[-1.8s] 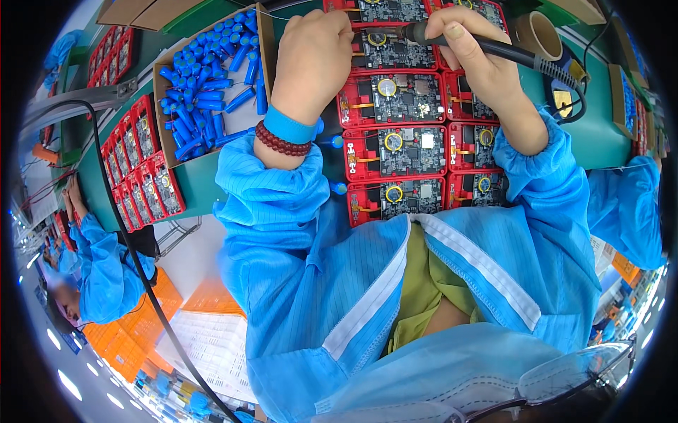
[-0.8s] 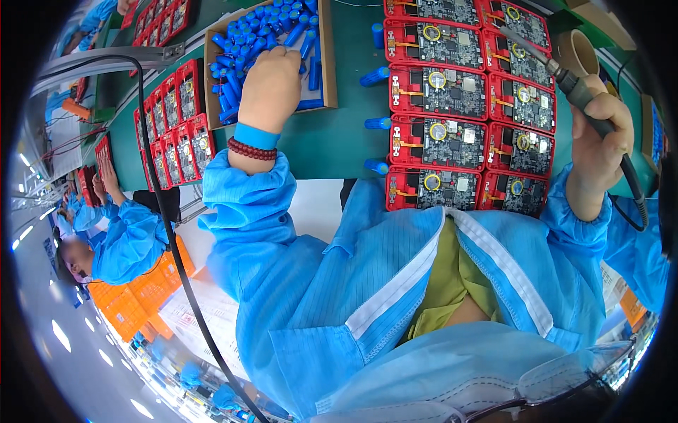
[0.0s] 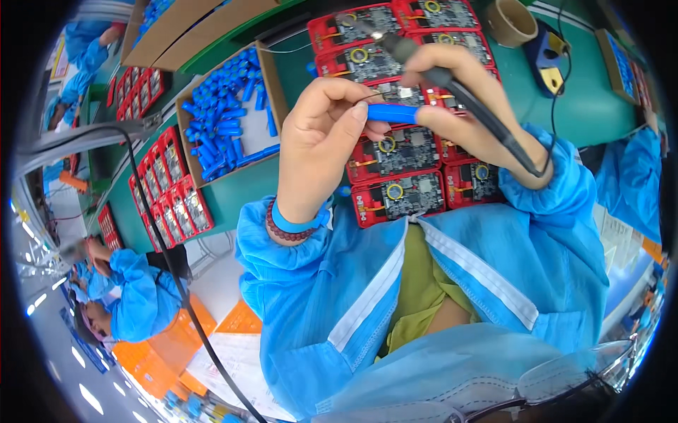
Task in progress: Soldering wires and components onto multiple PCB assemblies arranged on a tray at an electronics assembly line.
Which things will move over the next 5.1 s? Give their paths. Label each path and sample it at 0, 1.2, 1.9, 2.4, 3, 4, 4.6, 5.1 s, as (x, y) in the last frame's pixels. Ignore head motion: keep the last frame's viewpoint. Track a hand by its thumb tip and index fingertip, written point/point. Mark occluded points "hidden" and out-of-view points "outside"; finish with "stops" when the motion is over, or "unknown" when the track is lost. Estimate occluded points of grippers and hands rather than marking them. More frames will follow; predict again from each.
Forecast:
black soldering iron: (450, 85) (456, 115) (477, 50) (487, 10) outside outside (418, 1) outside
left hand: (358, 106)/(362, 90) (416, 123)/(414, 120) (300, 53)/(302, 55) (321, 23)/(318, 27) (323, 18)/(321, 21) (325, 18)/(320, 17) (326, 19)/(322, 22) (326, 21)/(323, 22)
right hand: (429, 109)/(422, 65) (440, 123)/(434, 108) unknown

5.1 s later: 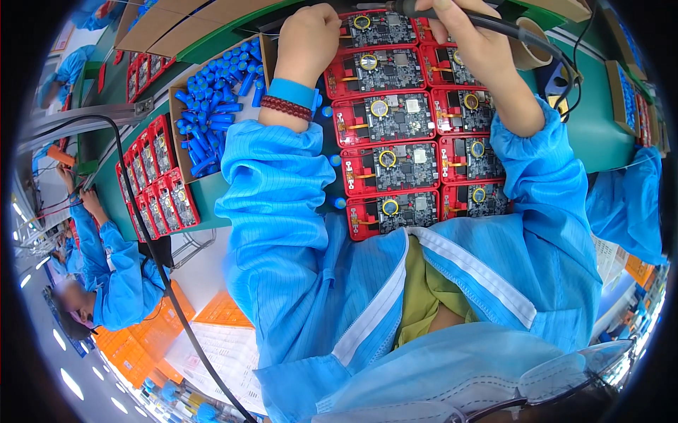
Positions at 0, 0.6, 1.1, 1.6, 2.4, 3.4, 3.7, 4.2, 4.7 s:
black soldering iron: (450, 13) (561, 67) (565, 92) (570, 105) (453, 133) (523, 145) (523, 143) (517, 145) (526, 139)
blue cylindrical battery with wires: hidden hidden hidden hidden (403, 128) (445, 182) (448, 168) (438, 157) (427, 146)
left hand: (334, 19)/(330, 20) (309, 29)/(308, 23) (232, 73)/(229, 57) (203, 93)/(199, 89) (416, 124)/(403, 122) (469, 153)/(476, 148) (456, 151)/(459, 141) (464, 139)/(459, 133) (458, 139)/(455, 136)
right hand: (437, 1)/(425, 7) (603, 105)/(567, 63) (601, 134)/(573, 94) (601, 136)/(572, 97) (420, 145)/(427, 121) (488, 145)/(502, 129) (495, 137)/(504, 120) (491, 146)/(499, 126) (493, 139)/(503, 121)

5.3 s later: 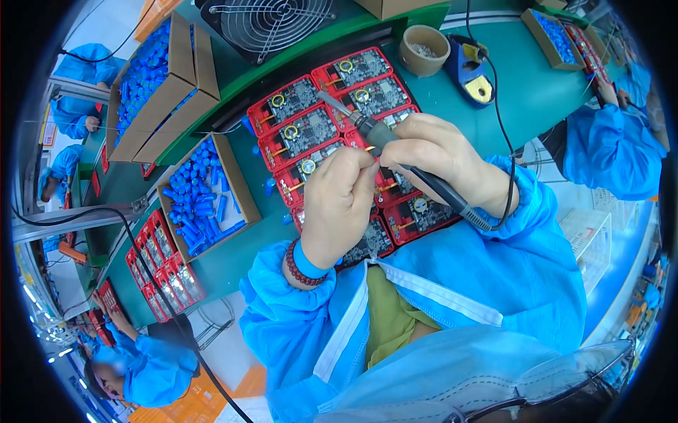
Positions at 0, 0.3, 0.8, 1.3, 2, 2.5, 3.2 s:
black soldering iron: (408, 161) (476, 47) (501, 139) (506, 224) (483, 212) (490, 213) (483, 209)
left hand: (370, 167)/(368, 165) (270, 153)/(274, 154) (340, 212)/(337, 216) (388, 213)/(386, 213) (398, 204)/(395, 206) stops
right hand: (402, 167)/(382, 153) (444, 36)/(439, 26) outside (515, 242)/(496, 222) (476, 224)/(471, 214) (490, 228)/(478, 213) (475, 218)/(469, 208)

